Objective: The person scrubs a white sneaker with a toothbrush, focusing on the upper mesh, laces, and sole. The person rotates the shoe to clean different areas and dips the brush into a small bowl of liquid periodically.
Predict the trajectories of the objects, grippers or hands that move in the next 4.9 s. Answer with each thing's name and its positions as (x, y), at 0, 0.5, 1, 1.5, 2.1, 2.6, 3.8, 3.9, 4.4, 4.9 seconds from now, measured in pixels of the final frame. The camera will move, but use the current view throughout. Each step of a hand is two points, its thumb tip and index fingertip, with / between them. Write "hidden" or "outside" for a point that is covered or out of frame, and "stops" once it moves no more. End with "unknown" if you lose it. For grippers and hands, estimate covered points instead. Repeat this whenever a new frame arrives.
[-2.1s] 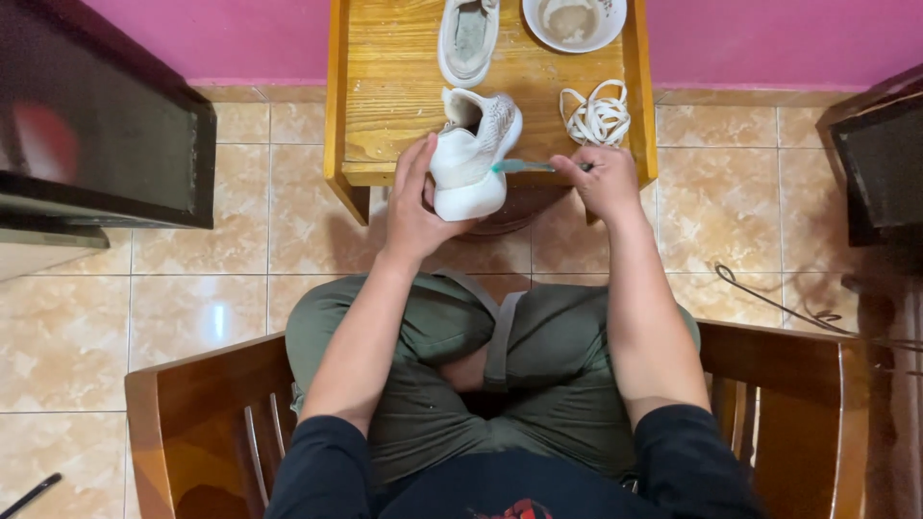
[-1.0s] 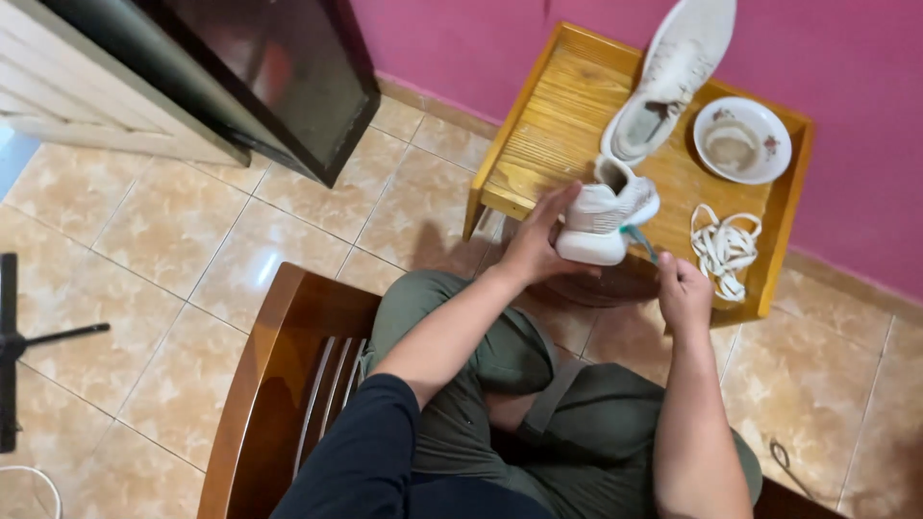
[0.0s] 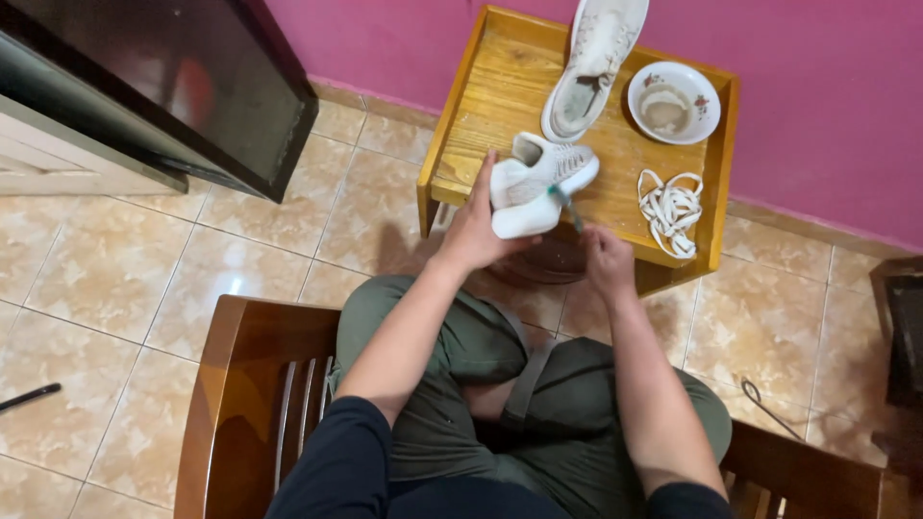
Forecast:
white knit sneaker: (539, 182) (548, 180) (551, 185) (552, 186) (561, 190) (567, 202) (573, 208) (571, 206) (553, 188) (543, 183)
teal toothbrush: (574, 215) (575, 215) (599, 199) (587, 202) (574, 210) (583, 210) (597, 220) (583, 228) (567, 225) (602, 207)
left hand: (543, 243)/(491, 149) (553, 237)/(498, 157) (549, 237)/(500, 153) (546, 239)/(498, 145) (553, 239)/(506, 148) (554, 264)/(522, 162) (565, 277)/(538, 178) (560, 275)/(535, 177) (549, 242)/(497, 161) (538, 228)/(485, 159)
right hand: (588, 226)/(580, 236) (588, 230)/(577, 231) (607, 218)/(603, 229) (596, 218)/(584, 242) (589, 221)/(582, 225) (589, 223)/(591, 231) (605, 237)/(608, 242) (590, 243)/(595, 250) (581, 241)/(578, 249) (610, 227)/(605, 240)

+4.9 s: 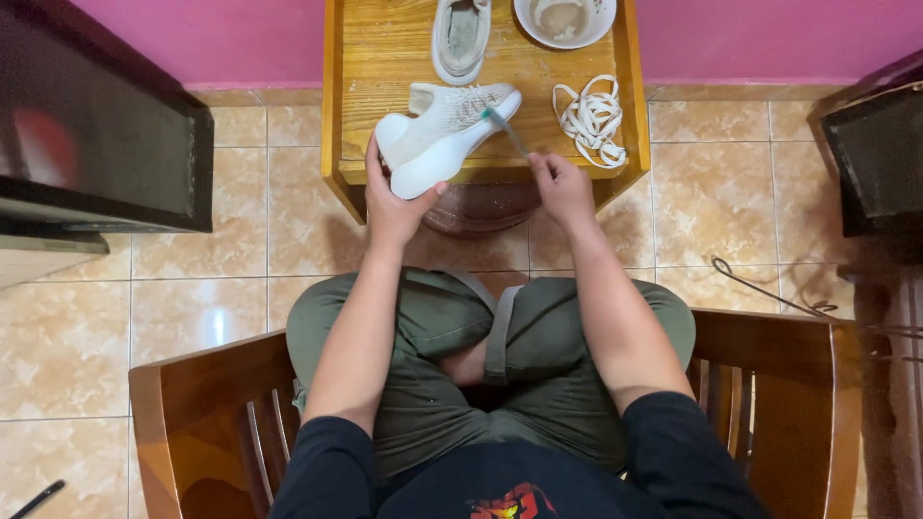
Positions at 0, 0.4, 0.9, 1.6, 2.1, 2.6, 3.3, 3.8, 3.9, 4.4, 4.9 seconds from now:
teal toothbrush: (516, 140) (494, 147) (473, 159) (476, 164) (502, 139) (488, 146) (470, 158) (470, 169) (471, 168) (497, 143) (475, 170)
left hand: (452, 185)/(374, 128) (428, 160)/(349, 130) (409, 160)/(352, 137) (440, 165)/(369, 128) (442, 184)/(370, 121) (430, 184)/(365, 120) (437, 190)/(364, 122) (435, 187)/(363, 126) (437, 191)/(365, 127) (432, 183)/(362, 124) (441, 193)/(367, 127)
right hand: (529, 158)/(530, 172) (502, 167)/(503, 183) (486, 179)/(484, 196) (491, 174)/(493, 190) (512, 158)/(511, 167) (497, 172)/(489, 177) (482, 181)/(479, 183) (487, 180)/(483, 188) (484, 181)/(478, 192) (509, 161)/(503, 170) (494, 186)/(487, 198)

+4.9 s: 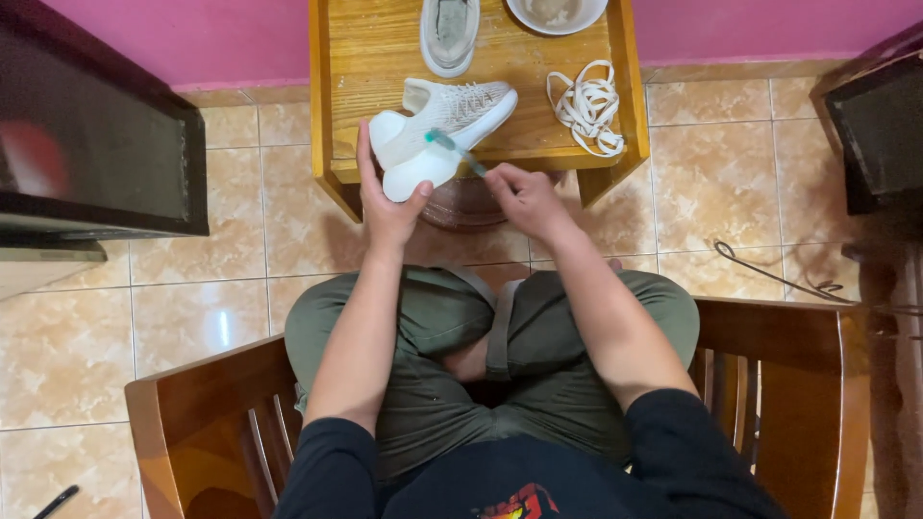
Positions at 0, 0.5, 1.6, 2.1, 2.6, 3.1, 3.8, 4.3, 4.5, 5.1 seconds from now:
white knit sneaker: (437, 133) (422, 126) (435, 129) (435, 128) (437, 128) (456, 136) (462, 140) (457, 139) (451, 133) (438, 129)
teal toothbrush: (470, 160) (474, 143) (529, 118) (527, 113) (450, 174) (463, 179) (519, 172) (526, 158) (535, 121) (526, 116)
left hand: (436, 185)/(357, 120) (407, 160)/(343, 120) (427, 172)/(354, 119) (428, 177)/(357, 118) (433, 174)/(358, 118) (469, 204)/(393, 118) (473, 220)/(410, 126) (471, 209)/(398, 121) (454, 187)/(377, 114) (445, 178)/(358, 115)
right hand: (490, 175)/(484, 188) (492, 168)/(484, 171) (536, 141)/(528, 155) (535, 133)/(529, 157) (466, 187)/(464, 198) (486, 186)/(487, 194) (539, 179)/(542, 184) (545, 168)/(548, 176) (550, 143)/(544, 153) (537, 144)/(528, 157)

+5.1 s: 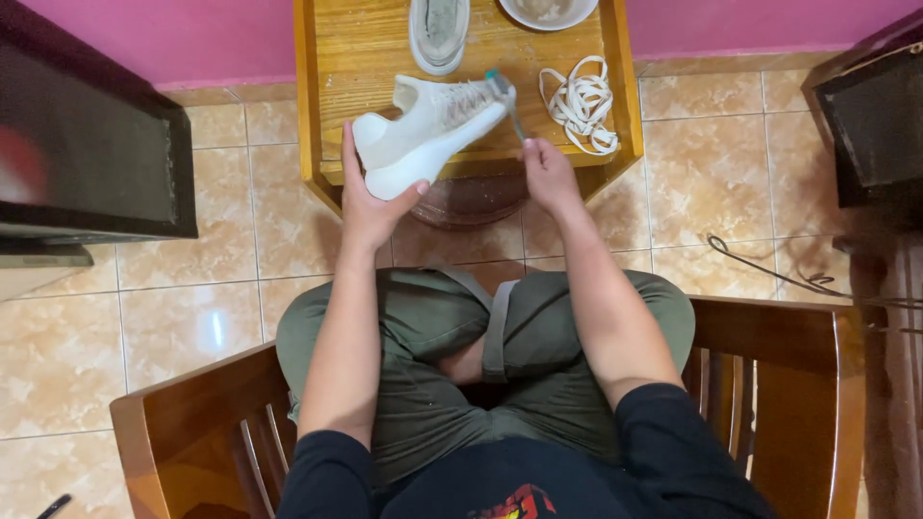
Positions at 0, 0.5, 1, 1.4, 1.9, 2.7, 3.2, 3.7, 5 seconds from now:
white knit sneaker: (425, 131) (449, 142) (450, 141) (445, 143) (440, 138) (452, 148) (451, 151) (446, 141) (461, 149)
teal toothbrush: (515, 115) (515, 119) (492, 146) (522, 126) (478, 162) (495, 145) (494, 144) (486, 152) (555, 105)
left hand: (433, 181)/(343, 117) (420, 212)/(389, 133) (430, 203)/(366, 130) (387, 163)/(377, 150) (418, 196)/(354, 150) (436, 223)/(374, 142) (437, 226)/(371, 147) (437, 216)/(364, 153) (367, 176)/(423, 200)
right hand: (527, 143)/(518, 157) (525, 143)/(519, 162) (514, 164)/(508, 182) (526, 153)/(525, 164) (502, 180)/(497, 182) (502, 173)/(501, 178) (504, 169)/(502, 178) (488, 173)/(489, 182) (500, 153)/(524, 143)

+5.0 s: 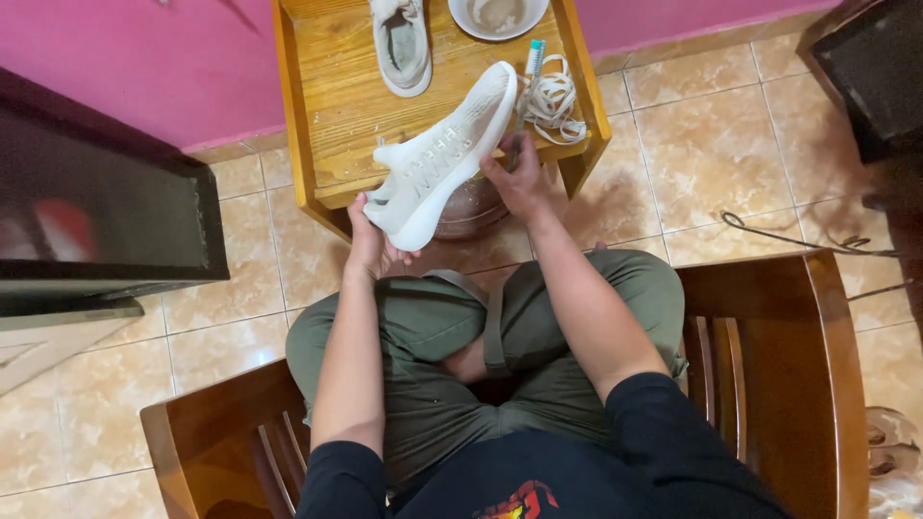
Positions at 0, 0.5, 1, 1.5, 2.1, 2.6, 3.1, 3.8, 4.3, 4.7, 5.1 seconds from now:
white knit sneaker: (443, 159) (443, 166) (447, 167) (454, 163) (414, 129) (407, 129) (404, 128) (402, 128) stops
teal toothbrush: (525, 104) (526, 105) (527, 112) (533, 111) (513, 110) (483, 120) (472, 127) (469, 129) (459, 142) (451, 152) (452, 148)
left hand: (357, 194)/(415, 211) (357, 195)/(416, 216) (378, 181)/(395, 188) (435, 226)/(395, 179) (406, 207)/(393, 177) (396, 207)/(393, 177) (394, 207)/(388, 177) stops
right hand: (480, 156)/(503, 144) (482, 171)/(507, 140) (461, 171)/(500, 146) (473, 149)/(506, 150) (515, 147)/(497, 156) (492, 149)/(477, 155) (487, 155)/(481, 142) (486, 155)/(483, 141) (476, 158)/(472, 148) stops

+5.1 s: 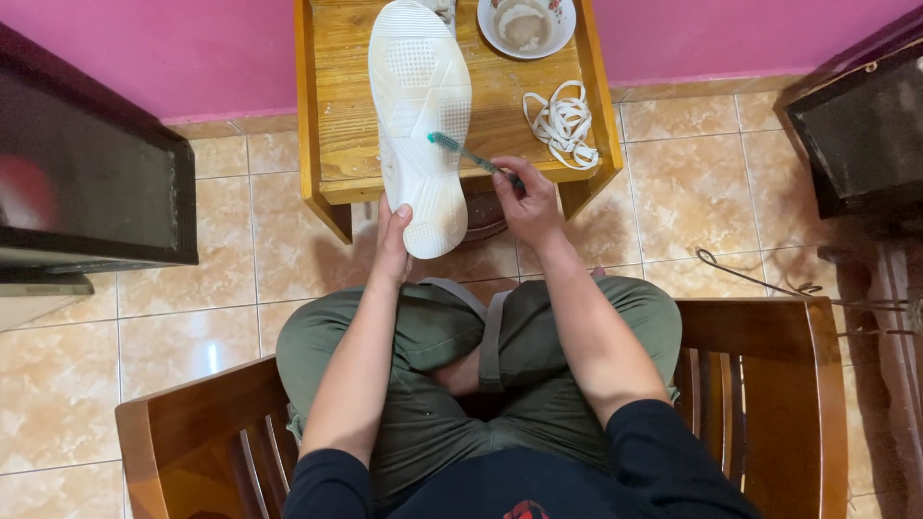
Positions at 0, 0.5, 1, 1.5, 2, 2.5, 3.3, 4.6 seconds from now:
white knit sneaker: (421, 127) (423, 127) (424, 129) (425, 129) (423, 127) (441, 126) (430, 119) (447, 124)
teal toothbrush: (475, 157) (476, 158) (476, 157) (476, 157) (476, 162) (476, 166) (519, 117) (467, 128)
right hand: (494, 174)/(491, 162) (494, 173)/(491, 162) (494, 173)/(490, 163) (492, 175)/(489, 163) (493, 175)/(489, 163) (507, 166)/(498, 158) (547, 133)/(547, 131) (499, 133)/(506, 134)

